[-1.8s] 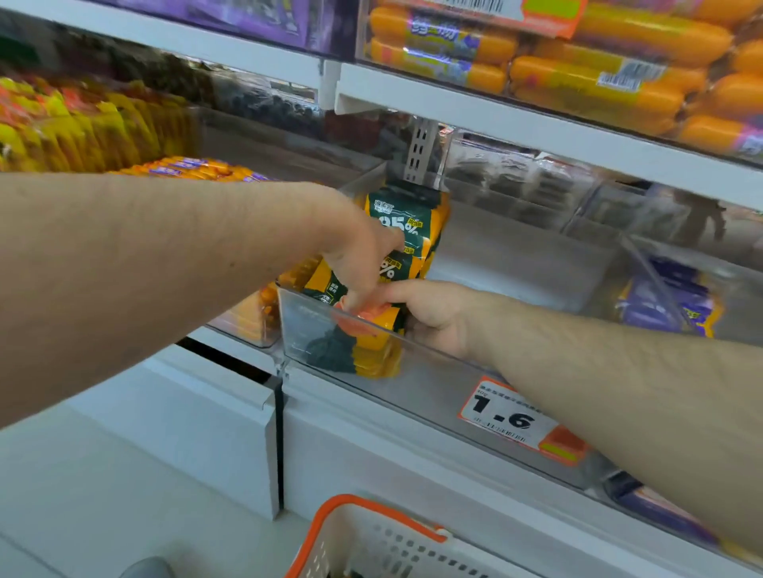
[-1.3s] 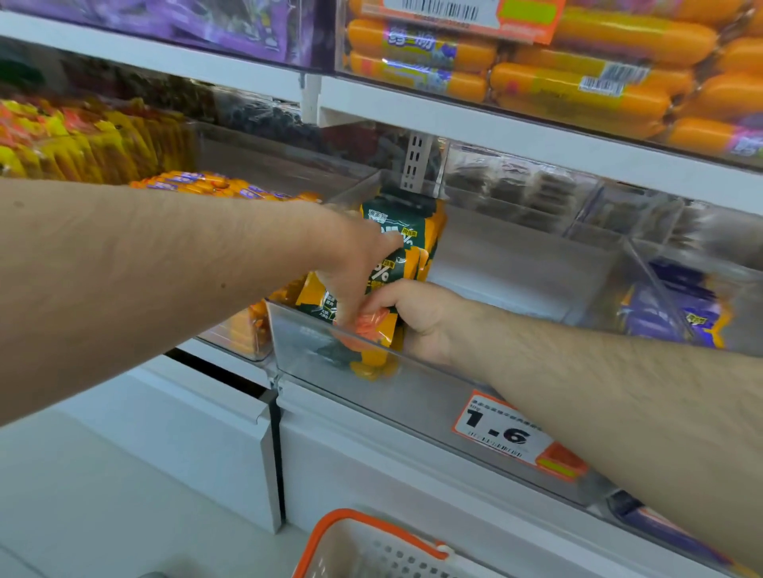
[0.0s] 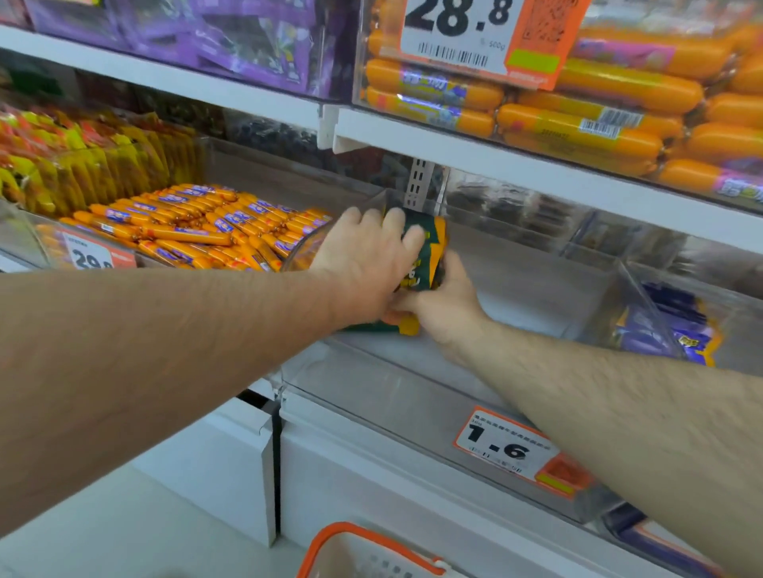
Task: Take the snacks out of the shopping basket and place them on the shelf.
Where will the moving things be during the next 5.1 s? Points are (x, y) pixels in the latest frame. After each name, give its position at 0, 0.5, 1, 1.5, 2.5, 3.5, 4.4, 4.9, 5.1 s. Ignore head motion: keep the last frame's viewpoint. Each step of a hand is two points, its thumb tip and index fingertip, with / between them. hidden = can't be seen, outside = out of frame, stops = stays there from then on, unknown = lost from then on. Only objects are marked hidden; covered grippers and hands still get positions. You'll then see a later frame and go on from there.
stack of green and yellow snack packets: (403, 272) (406, 292) (397, 289) (396, 289) (377, 284) (377, 284) (377, 284) hidden hidden
green 85% snack packet: hidden hidden hidden hidden outside outside (395, 330) (367, 298) (366, 300)
left hand: (397, 300)/(405, 232) (387, 310)/(415, 226) (384, 315)/(408, 228) (386, 309)/(409, 220) outside outside/(371, 540) (289, 332)/(333, 353) (351, 378)/(370, 388) (362, 381)/(379, 390)
right hand: (378, 305)/(408, 262) (372, 321)/(435, 300) (361, 333)/(392, 294) (372, 326)/(386, 306) outside outside (439, 308)/(442, 312) (396, 287)/(411, 291) (398, 296)/(402, 289)

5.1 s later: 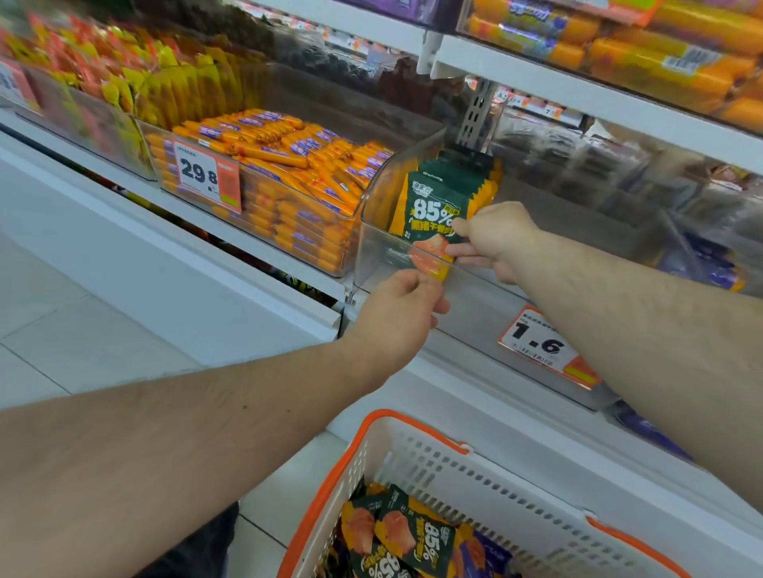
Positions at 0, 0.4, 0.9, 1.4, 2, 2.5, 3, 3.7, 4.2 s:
green 85% snack packet: (414, 535) (414, 535) (414, 535) (404, 531) (435, 515) (461, 413) (486, 307) (436, 227) (428, 230)
left hand: (433, 281)/(445, 290) (433, 308)/(443, 321) (436, 409)/(424, 416) (417, 483)/(424, 477) (420, 487)/(433, 469) (441, 413)/(436, 402) (447, 348)/(435, 315) (430, 355)/(425, 286) (432, 363)/(433, 296)
right hand: (458, 223)/(460, 217) (447, 232)/(467, 247) (443, 359)/(443, 371) (400, 568)/(426, 521) (457, 490)/(457, 453) (520, 409)/(496, 449) (514, 307)/(511, 328) (468, 209)/(476, 238) (450, 223)/(466, 238)

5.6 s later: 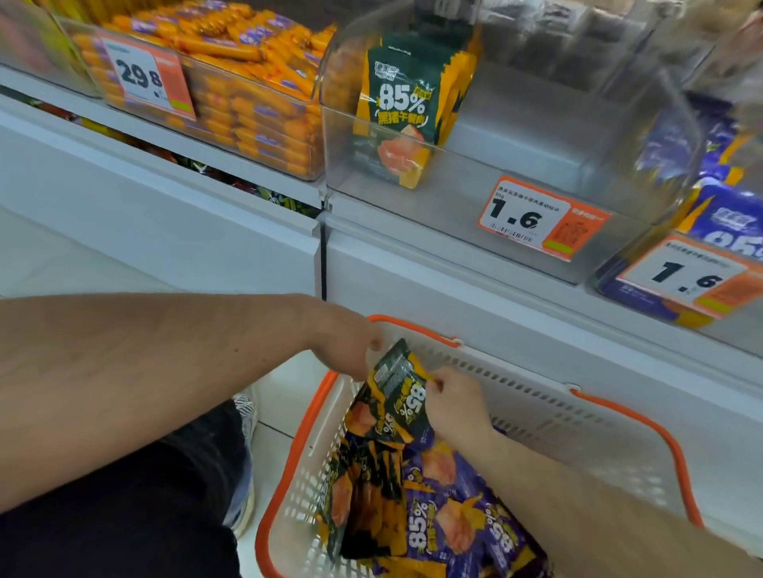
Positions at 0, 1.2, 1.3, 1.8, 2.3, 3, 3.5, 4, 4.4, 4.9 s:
green 85% snack packet: (391, 397) (469, 16) outside (392, 122) (388, 156) stops
green 85% snack packet: hidden hidden hidden hidden (332, 487) (343, 498) (405, 461) (415, 342) (413, 256) (442, 42)
left hand: (369, 373)/(381, 340) (410, 220)/(389, 173) (416, 227)/(394, 174) (420, 255)/(410, 198) (411, 305)/(414, 261) (387, 389)/(394, 364) (384, 370)/(390, 344) (394, 321)/(395, 311) (401, 204)/(393, 188) (407, 234)/(411, 223)
right hand: (434, 383)/(423, 387) (520, 25)/(496, 73) (502, 6)/(494, 68) (422, 107)/(440, 118) (455, 133)/(442, 145) (346, 505)/(377, 505) (434, 440)/(449, 432) (446, 371)/(454, 350) (426, 242)/(426, 249) (467, 50)/(484, 79)

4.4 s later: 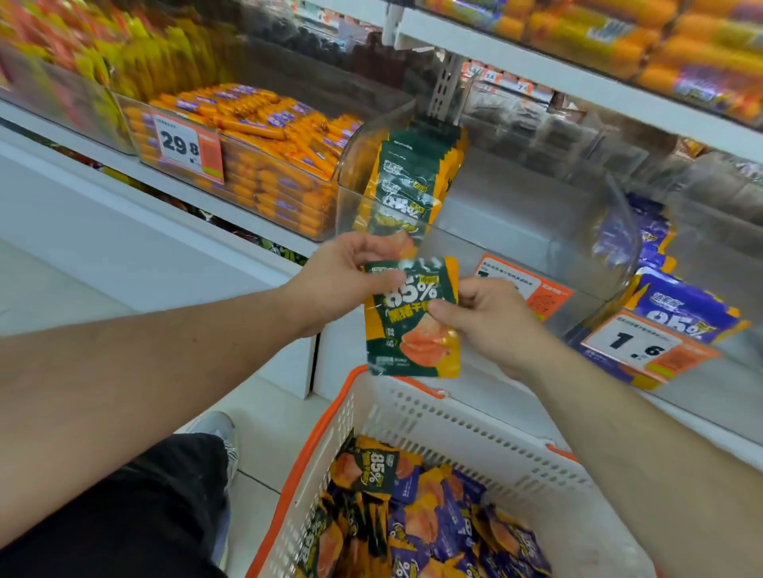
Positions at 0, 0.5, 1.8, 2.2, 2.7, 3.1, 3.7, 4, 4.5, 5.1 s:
green 85% snack packet: (412, 317) (442, 152) (388, 220) (388, 220) (388, 220) (388, 220) (388, 220) hidden hidden hidden
green 85% snack packet: (322, 542) (322, 542) (322, 542) (334, 556) (380, 443) (389, 397) (463, 136) (402, 193) (386, 222) (386, 222)
left hand: (403, 271)/(396, 257) (405, 296)/(410, 287) (366, 442)/(361, 429) (368, 436)/(366, 423) (384, 414)/(372, 389) (391, 376)/(396, 360) (406, 276)/(402, 260) (416, 298)/(405, 270) (401, 345)/(402, 318) (379, 419)/(378, 410)
right hand: (422, 304)/(421, 310) (460, 156)/(473, 180) (334, 508)/(371, 526) (369, 557)/(372, 557) (423, 456)/(406, 449) (417, 385)/(414, 378) (491, 153)/(484, 184) (429, 182)/(435, 183) (422, 222)/(418, 221) (344, 538)/(357, 549)

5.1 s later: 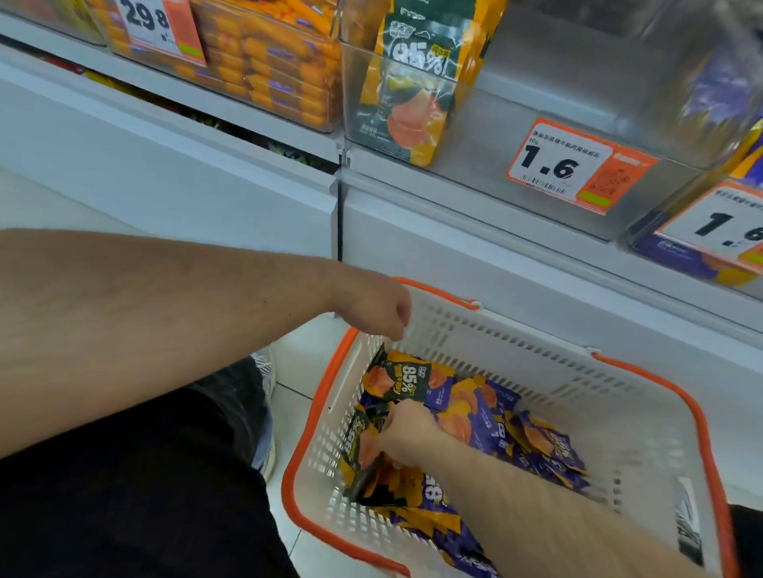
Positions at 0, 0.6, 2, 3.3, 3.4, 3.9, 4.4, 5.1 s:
green 85% snack packet: (362, 450) (401, 371) outside (407, 78) (407, 78) (407, 78) (407, 78) hidden
green 85% snack packet: hidden (365, 455) (365, 455) (368, 453) (376, 450) (416, 313) (460, 138) (396, 62)
left hand: (407, 330)/(406, 322) (398, 323)/(371, 293) (441, 180)/(424, 120) (404, 333)/(398, 319) (403, 328)/(397, 316) (413, 289)/(407, 233) (383, 72)/(389, 82) (423, 158)/(396, 99)
right hand: (379, 440)/(391, 449) (445, 373)/(468, 368) (495, 7)/(503, 10) (396, 435)/(397, 443) (404, 426)/(399, 436) (451, 313)/(452, 314) (500, 139)/(504, 163) (433, 26)/(434, 39)

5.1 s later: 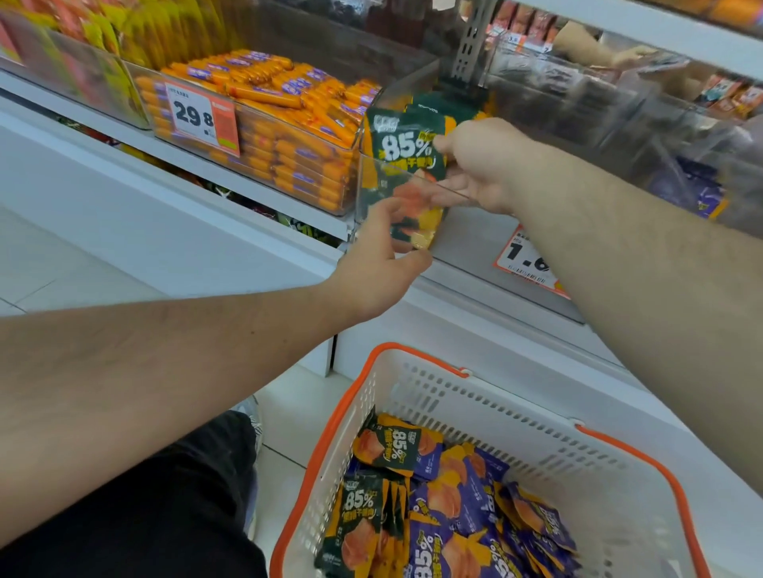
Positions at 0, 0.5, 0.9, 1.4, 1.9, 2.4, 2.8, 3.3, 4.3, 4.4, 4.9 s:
green 85% snack packet: (405, 173) (410, 197) (410, 197) (410, 197) (410, 197) (410, 197) (410, 197) hidden hidden hidden hidden
green 85% snack packet: (355, 524) (355, 524) (356, 526) (377, 494) (426, 359) (487, 147) (438, 131) (410, 184) stops
green 85% snack packet: (386, 446) (386, 446) (386, 446) (386, 446) (386, 446) (386, 446) (386, 446) (386, 446) (406, 445) (415, 439) (429, 357)
left hand: (426, 248)/(403, 199) (410, 350)/(419, 336) (402, 398)/(398, 389) (404, 388)/(400, 381) (403, 359)/(398, 333) (409, 234)/(394, 204) (429, 283)/(421, 231) (417, 323)/(421, 285) (390, 393)/(382, 379) (394, 391)/(390, 372) (399, 396)/(391, 388)
right hand: (436, 147)/(435, 153) (447, 242)/(442, 253) (386, 486)/(393, 495) (400, 480)/(383, 479) (459, 364)/(473, 352) (516, 174)/(508, 184) (473, 132)/(484, 156) (468, 191)/(467, 193) (430, 442)/(436, 442) (437, 434)/(443, 424) (473, 346)/(466, 332)

